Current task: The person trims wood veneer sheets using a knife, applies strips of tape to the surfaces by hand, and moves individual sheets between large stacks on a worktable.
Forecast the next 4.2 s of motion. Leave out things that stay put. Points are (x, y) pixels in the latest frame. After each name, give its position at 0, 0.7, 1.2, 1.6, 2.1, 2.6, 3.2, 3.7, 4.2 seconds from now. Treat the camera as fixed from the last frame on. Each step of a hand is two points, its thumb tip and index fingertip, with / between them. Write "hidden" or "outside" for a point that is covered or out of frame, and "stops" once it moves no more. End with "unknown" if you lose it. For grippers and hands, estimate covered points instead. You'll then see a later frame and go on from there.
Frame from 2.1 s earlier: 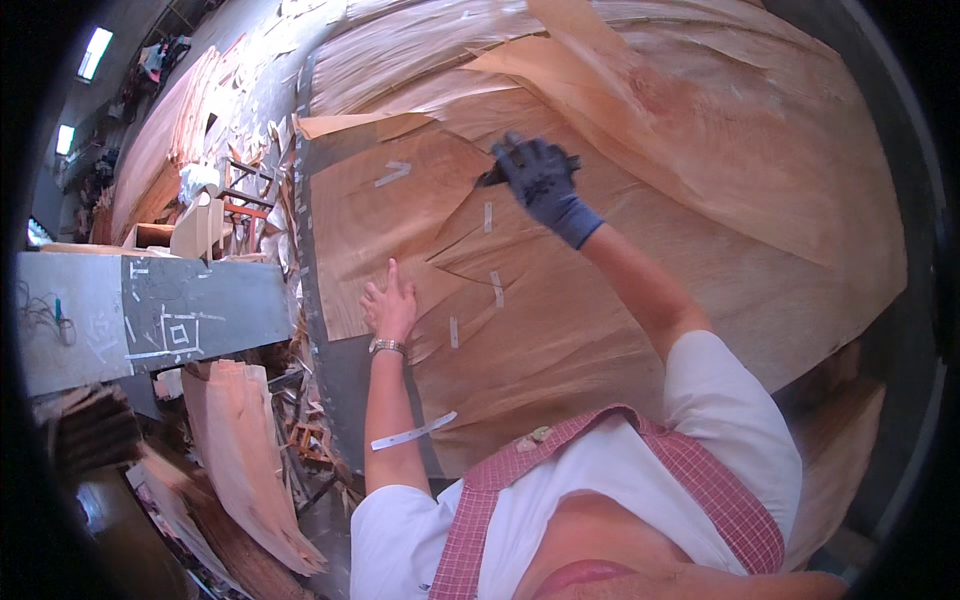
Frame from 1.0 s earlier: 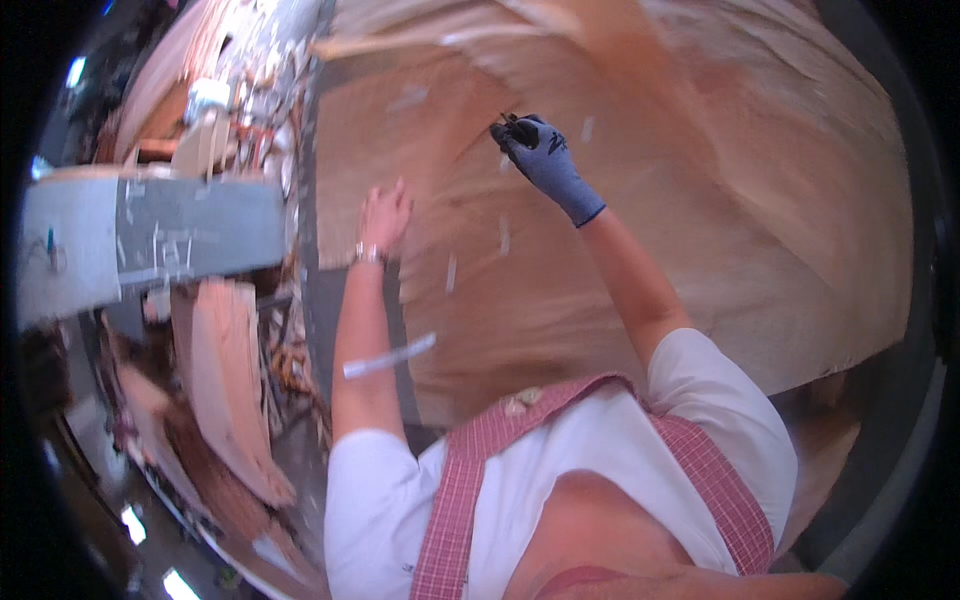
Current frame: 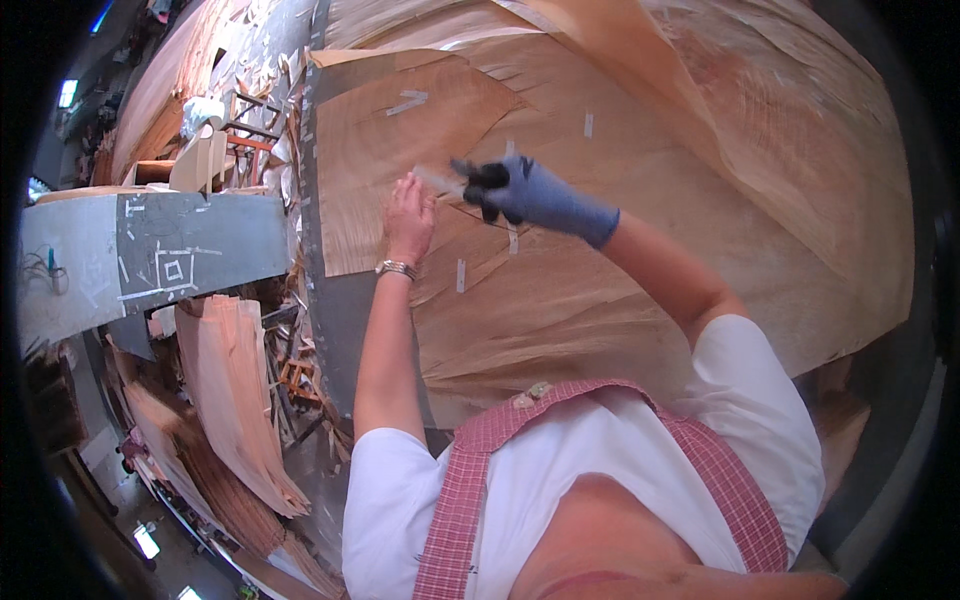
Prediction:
small dark knife: (471, 171) (519, 135) (544, 78) (534, 85) (522, 144) (439, 160) (473, 161) (484, 166) (489, 172)
short white tape strip: (439, 181) (503, 144) (524, 93) (528, 94) (507, 165) (438, 186) (456, 191) stops
left hand: (428, 198)/(419, 177) (494, 162)/(495, 134) (512, 127)/(505, 97) (545, 132)/(529, 102) (424, 200)/(408, 181) (439, 208)/(418, 183) (447, 200)/(436, 183) stops
right hand: (467, 196)/(476, 201) (516, 153)/(525, 155) (544, 98)/(550, 104) (554, 94)/(550, 84) (518, 167)/(518, 168) (438, 179)/(447, 178) (471, 189)/(484, 188) (477, 192)/(479, 193) (479, 199)/(485, 200)

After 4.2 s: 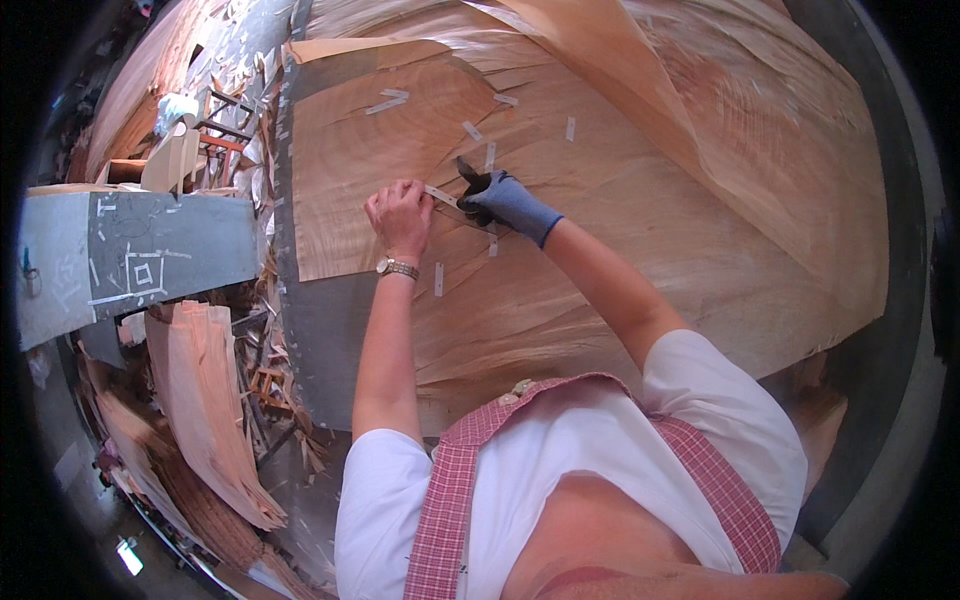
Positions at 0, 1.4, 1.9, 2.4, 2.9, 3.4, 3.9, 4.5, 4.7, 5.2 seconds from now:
small dark knife: (470, 174) (458, 144) (449, 143) (469, 161) (465, 169) (458, 171) (522, 187) (516, 214) (515, 215) (498, 210)
short white tape strip: (441, 195) (436, 190) (434, 186) (441, 191) (445, 197) (447, 197) (496, 210) (490, 232) (493, 237) (489, 231)
left hand: (427, 195)/(422, 187) (454, 191)/(415, 169) (451, 188)/(419, 172) (438, 196)/(425, 178) (433, 201)/(427, 184) (455, 224)/(441, 194) (438, 227)/(429, 189) (485, 267)/(474, 231) (489, 263)/(493, 227) (492, 271)/(497, 232)
right hand: (459, 201)/(464, 203) (446, 170)/(456, 177) (436, 168)/(444, 174) (460, 188)/(466, 193) (462, 198)/(469, 201) (462, 197)/(469, 197) (514, 211)/(513, 218) (503, 234)/(503, 242) (502, 237)/(502, 242) (516, 225)/(519, 222)

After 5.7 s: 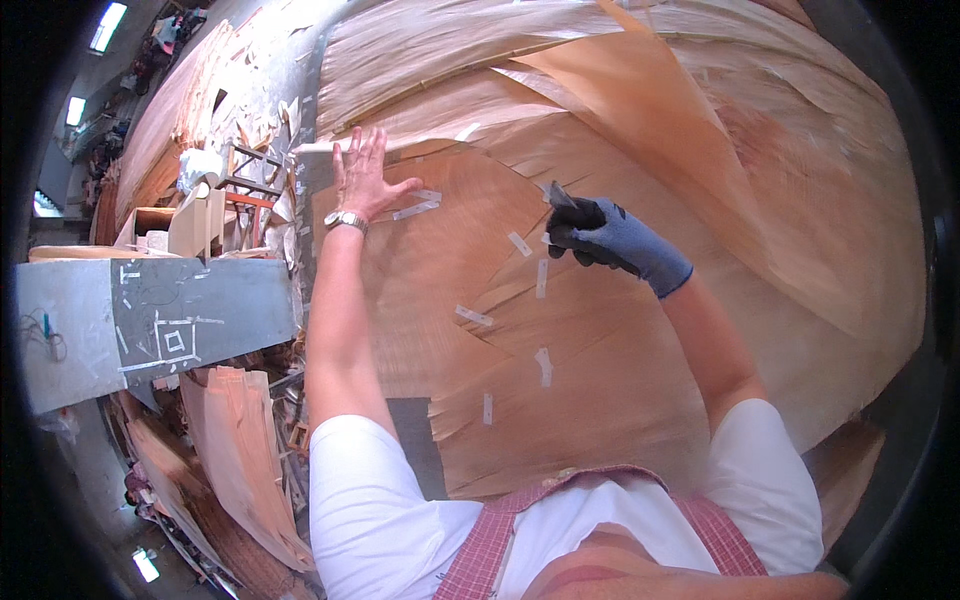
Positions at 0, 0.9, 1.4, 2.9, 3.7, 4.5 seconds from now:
small dark knife: (564, 201) (383, 133) (386, 127) (326, 161) (736, 195) (680, 460)
veneer sheet with a reddish knot: (727, 147) (727, 147) (727, 147) (727, 147) (713, 136) (624, 221)
left hand: (418, 179)/(381, 129) (355, 197)/(330, 171) (323, 193)/(316, 196) (327, 183)/(324, 182) (410, 217)/(396, 189) (527, 396)/(561, 364)
right hand: (558, 236)/(556, 238) (389, 153)/(400, 155) (391, 152)/(402, 150) (334, 178)/(343, 161) (727, 205)/(744, 181) (688, 453)/(695, 438)

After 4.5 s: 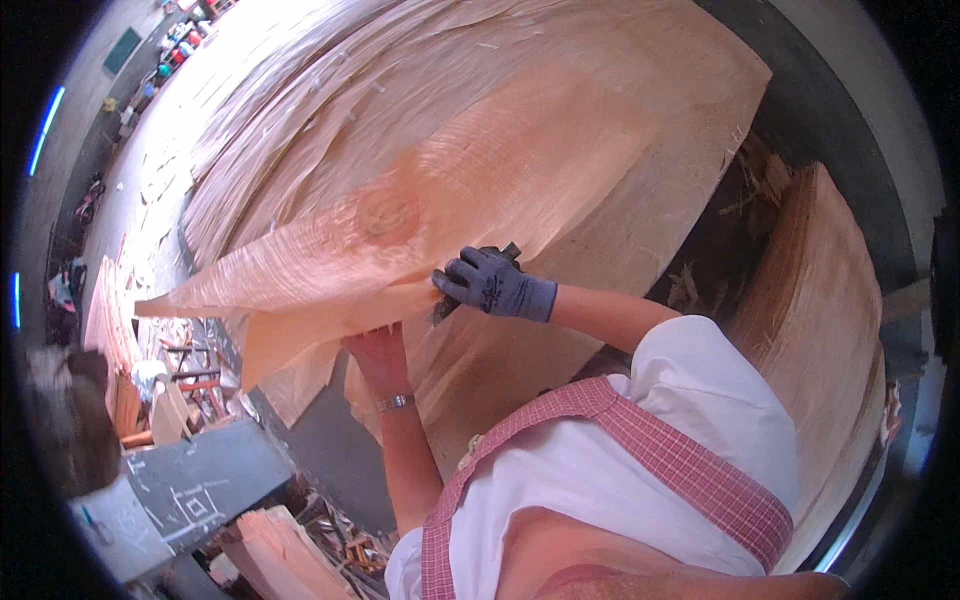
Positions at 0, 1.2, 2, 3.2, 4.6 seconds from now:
small dark knife: (454, 300) outside (560, 173) (499, 159) (498, 145)
veneer sheet with a reddish knot: (413, 217) outside (449, 192) (440, 223) (428, 219)
left hand: (339, 331)/(351, 304) (388, 287)/(425, 236) (375, 321)/(378, 331) (406, 383)/(421, 386) (413, 381)/(437, 390)
right hand: (460, 292)/(439, 276) outside (550, 132)/(544, 146) (494, 181)/(489, 145) (490, 161)/(489, 131)

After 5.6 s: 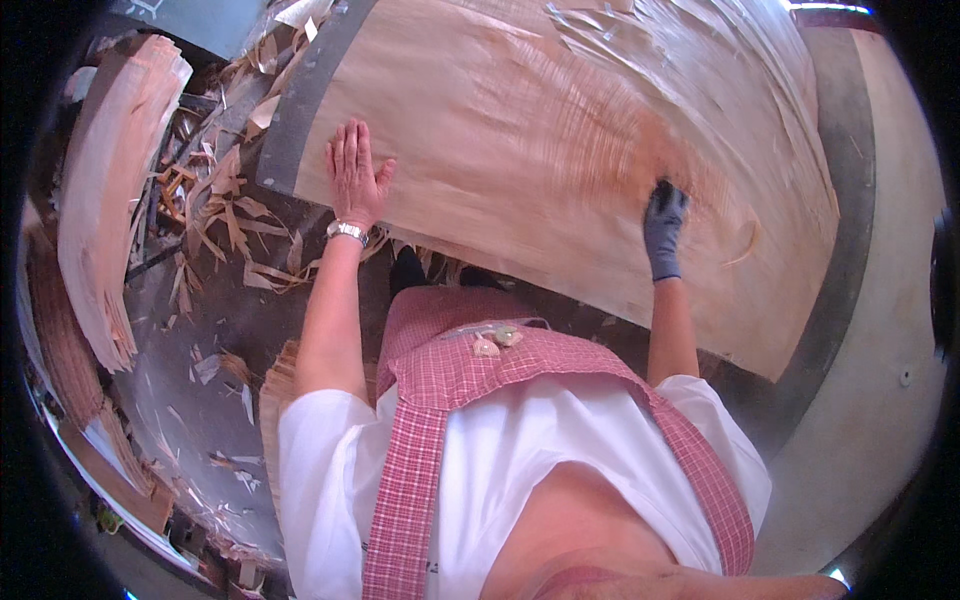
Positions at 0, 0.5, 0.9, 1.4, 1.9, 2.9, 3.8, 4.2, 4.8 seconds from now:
small dark knife: (663, 192) (415, 216) (467, 200) (560, 172) (502, 125) (593, 104) (416, 1) (520, 40) (588, 136)
veneer sheet with a reddish knot: (578, 150) (578, 150) (578, 150) (578, 150) (578, 150) (578, 150) (578, 150) (578, 150) (647, 181)
left hand: (394, 160)/(366, 124) (379, 156)/(363, 125) (384, 154)/(366, 123) (433, 171)/(411, 117) (477, 117)/(479, 91) (511, 138)/(485, 89) (413, 19)/(397, 2) (467, 27)/(449, 6) (518, 79)/(506, 45)
right hand: (644, 191)/(653, 180) (423, 228)/(423, 217) (473, 207)/(472, 198) (570, 182)/(571, 176) (516, 151)/(522, 138) (596, 111)/(599, 108) (427, 6)/outside (531, 49)/(534, 41) (597, 147)/(600, 135)

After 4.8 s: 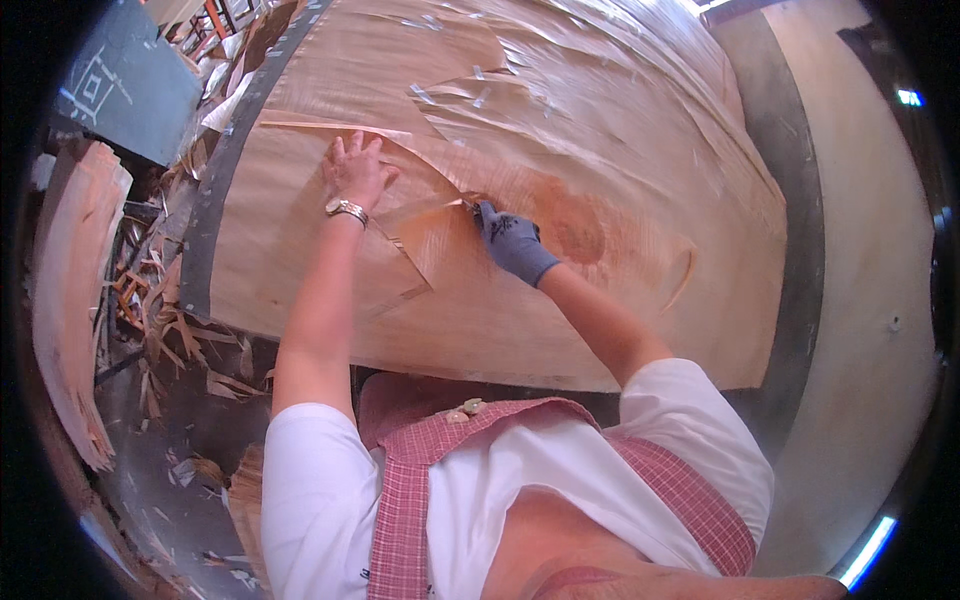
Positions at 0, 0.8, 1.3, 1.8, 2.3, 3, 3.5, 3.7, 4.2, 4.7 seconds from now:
small dark knife: (477, 213) (637, 369) (478, 363) (304, 205) (317, 252) stops
veneer sheet with a reddish knot: (540, 247) (593, 345) (583, 443) (583, 443) (583, 443) hidden hidden hidden hidden hidden
long white tape strip: hidden hidden hidden hidden hidden hidden hidden outside (230, 15) (217, 169)
left hand: (393, 173)/(378, 140) (384, 168)/(364, 116) (366, 164)/(374, 153) (385, 150)/(389, 147) unknown
right hand: (485, 224)/(488, 209) (626, 378)/(632, 362) (485, 379)/(485, 361) (332, 252)/(360, 233) (345, 259)/(386, 243) unknown

